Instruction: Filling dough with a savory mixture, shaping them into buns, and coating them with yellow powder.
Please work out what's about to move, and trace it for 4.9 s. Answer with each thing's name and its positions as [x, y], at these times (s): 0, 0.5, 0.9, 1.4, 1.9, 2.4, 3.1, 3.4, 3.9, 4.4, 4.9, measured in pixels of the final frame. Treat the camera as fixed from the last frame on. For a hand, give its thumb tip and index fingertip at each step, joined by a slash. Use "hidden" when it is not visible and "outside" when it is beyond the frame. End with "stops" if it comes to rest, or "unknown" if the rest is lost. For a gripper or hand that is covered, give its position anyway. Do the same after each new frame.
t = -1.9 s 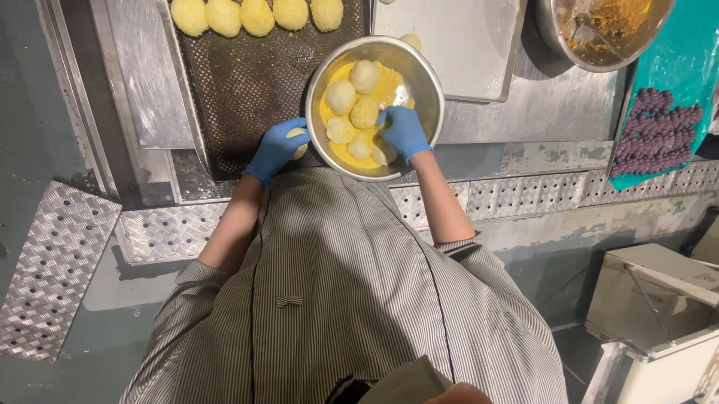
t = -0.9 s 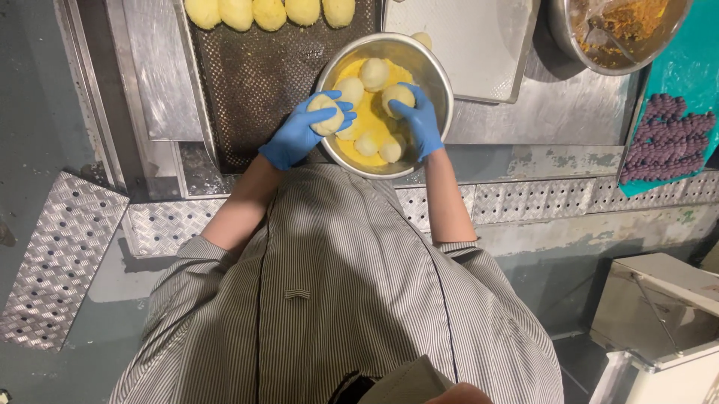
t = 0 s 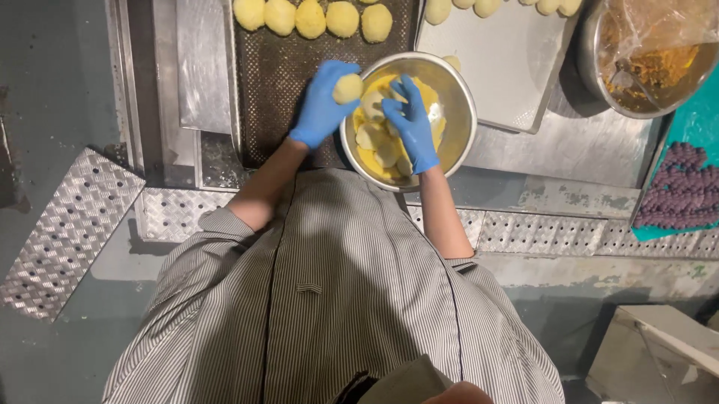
round dough bun: [401, 136] [391, 131] [413, 120] [392, 120] [402, 115] [414, 121] [397, 128] [400, 129] [397, 130] [388, 126] [389, 128]
round dough bun: [347, 89] [252, 65] stops
round dough bun: [376, 111] [376, 111] [371, 109] [367, 108] [369, 107] [374, 113] [380, 118] [376, 117] [375, 118] [369, 109] [362, 97]
left hand: [357, 100]/[354, 69] [314, 89]/[295, 50] [374, 128]/[369, 88] [367, 128]/[357, 113] [371, 123]/[372, 88] [374, 116]/[380, 98] [378, 128]/[379, 103] [376, 127]/[379, 102] [375, 131]/[375, 103] [369, 116]/[375, 108] [363, 107]/[357, 84]
right hand: [386, 108]/[403, 76] [407, 119]/[421, 99] [416, 129]/[437, 102] [375, 147]/[387, 144] [391, 124]/[389, 101] [410, 123]/[423, 107] [388, 137]/[407, 110] [390, 135]/[403, 116] [387, 140]/[401, 118] [382, 140]/[390, 114] [381, 141]/[391, 113]

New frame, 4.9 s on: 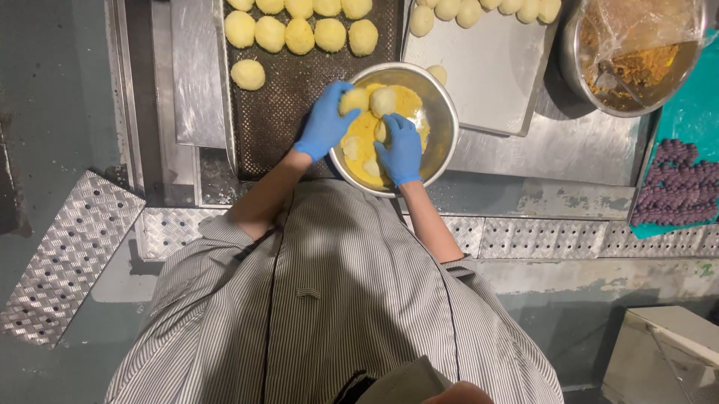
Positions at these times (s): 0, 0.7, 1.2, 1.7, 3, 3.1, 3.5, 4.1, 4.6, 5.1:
steel bowl of yellow powder: [392, 129] [392, 129] [392, 129] [392, 129] [392, 129] [392, 129] [392, 129] [392, 129] [383, 123] [411, 127]
round dough bun: [383, 131] [388, 128] [396, 125] [342, 85] [303, 70] stops
round dough bun: [354, 102] [273, 67] stops
round dough bun: [383, 102] [383, 102] [383, 102] [383, 102] [383, 102] [383, 102] [378, 120] [327, 70] stops
left hand: [356, 112]/[349, 89] [241, 82]/[241, 56] [282, 83]/[267, 50] [352, 101]/[347, 64] [359, 135]/[352, 123] [363, 123]/[358, 116] [374, 129]/[375, 109] [333, 68]/[324, 55] [332, 132]/[330, 133] [363, 111]/[352, 111]
right hand: [376, 144]/[385, 116] [381, 137]/[396, 113] [392, 127]/[406, 110] [386, 125]/[374, 101] [373, 143]/[378, 130] [370, 139]/[372, 129] [402, 118]/[398, 83] [336, 139]/[341, 121] [363, 168]/[387, 130] [365, 131]/[369, 113]

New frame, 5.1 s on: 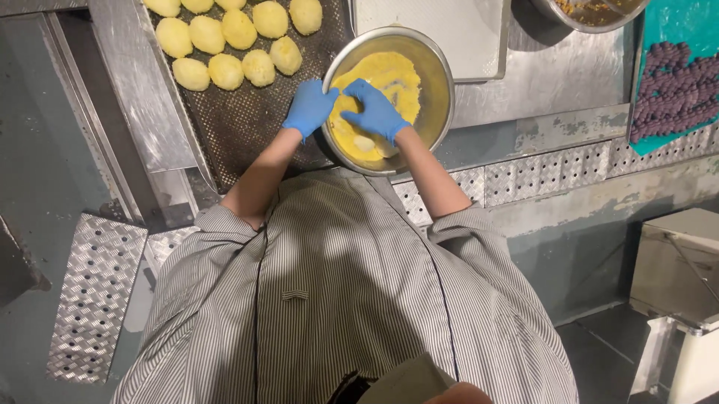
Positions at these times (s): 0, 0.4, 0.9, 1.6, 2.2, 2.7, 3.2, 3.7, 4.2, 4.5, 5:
steel bowl of yellow powder: [388, 101] [373, 80] [285, 77] [262, 113] [249, 134] [253, 129] [216, 135] [231, 127] [218, 126] [192, 143] [151, 157]
round dough bun: hidden hidden hidden [287, 42] [297, 72] [305, 98] [280, 102] [292, 104] [279, 94] [285, 78] [332, 68]
round dough bun: [364, 143] hidden hidden hidden hidden [247, 159] [189, 197] stops
left hand: [338, 93]/[328, 95] [319, 81]/[309, 88] [251, 110]/[243, 95] [240, 144]/[239, 139] [232, 162]/[230, 150] [234, 162]/[231, 157] [210, 172]/[208, 160] [226, 170]/[225, 161] [218, 171]/[214, 160] [200, 187]/[192, 170] [182, 203]/[173, 189]
right hand: [342, 114]/[344, 94] [389, 91]/[404, 71] [332, 103]/[313, 61] [278, 107]/[286, 70] [323, 142]/[283, 114] [259, 179]/[226, 148] [285, 112]/[258, 91] [285, 127]/[278, 95] [284, 119]/[262, 86] [272, 97]/[276, 59] [315, 80]/[322, 52]

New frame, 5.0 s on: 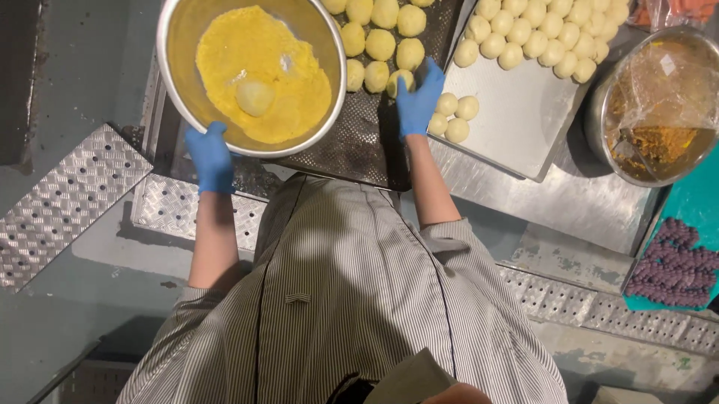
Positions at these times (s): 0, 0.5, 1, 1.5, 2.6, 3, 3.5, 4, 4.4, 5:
steel bowl of yellow powder: [252, 64] [281, 78] [139, 92] [146, 108] [145, 98] [141, 81] [218, 57] [419, 148] [504, 250] [536, 233]
round dough bun: [255, 98] [269, 93] [278, 89] [277, 79] [281, 71] stops
round dough bun: hidden hidden hidden hidden [292, 75] [311, 102] [328, 90] stops
left hand: [219, 128]/[216, 113] [240, 129]/[239, 118] [146, 165]/[136, 161] [153, 174]/[147, 166] [151, 168]/[148, 155] [149, 154]/[144, 141] [185, 122]/[178, 109] [353, 144]/[355, 132] [466, 222]/[460, 218] [499, 224]/[486, 223]
right hand: [388, 85]/[404, 66] [278, 107]/[272, 78] [275, 97]/[290, 72] [268, 80]/[286, 57] [283, 71]/[301, 51] [311, 101]/[328, 93] [322, 133]/[327, 123] [433, 205]/[449, 196] [480, 307]/[478, 293] [511, 262]/[514, 260]

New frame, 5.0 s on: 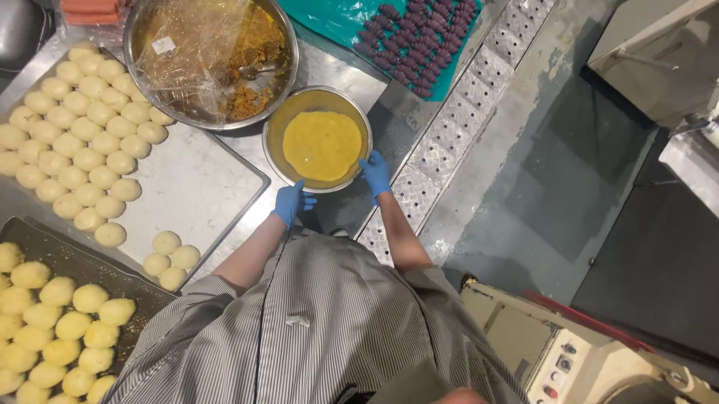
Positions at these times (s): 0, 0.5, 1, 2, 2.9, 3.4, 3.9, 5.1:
steel bowl of yellow powder: [318, 139] [322, 117] [316, 105] [359, 80] [365, 65] stops
pale plain dough piece: [166, 242] [166, 242] [166, 242] [166, 242] [166, 242] [166, 242] [166, 242] [318, 142]
left hand: [302, 180]/[307, 187] [311, 166]/[323, 181] [274, 125]/[277, 139] [286, 93]/[291, 91] [336, 143]/[323, 118] [287, 172]/[268, 152] [281, 175]/[270, 160] [316, 137]/[305, 124]
right hand: [359, 159]/[362, 151] [369, 119]/[373, 116] [362, 109]/[359, 108] [405, 95]/[417, 87] [311, 127]/[286, 128] [325, 129]/[306, 130] [331, 129]/[322, 126] [337, 128]/[322, 127]

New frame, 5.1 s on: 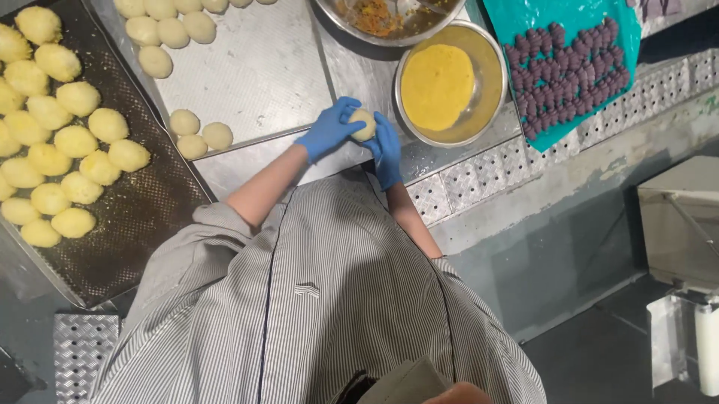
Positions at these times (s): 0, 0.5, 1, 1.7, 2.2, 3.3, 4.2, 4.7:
pale plain dough piece: [361, 125] [372, 122] [375, 126] [373, 119] [376, 111] [371, 117] [380, 120] [373, 133]
left hand: [362, 126]/[359, 105] [356, 149]/[368, 120] [367, 137]/[375, 111] [363, 138]/[366, 102] [365, 146]/[370, 118] [361, 142]/[369, 116] [369, 107]/[376, 94] [367, 132]/[364, 127]
right hand: [387, 125]/[373, 115] [371, 151]/[375, 126] [367, 142]/[366, 128] [370, 145]/[372, 107] [362, 157]/[365, 126] [363, 139]/[378, 110] [357, 151]/[371, 129] [356, 134]/[367, 120]

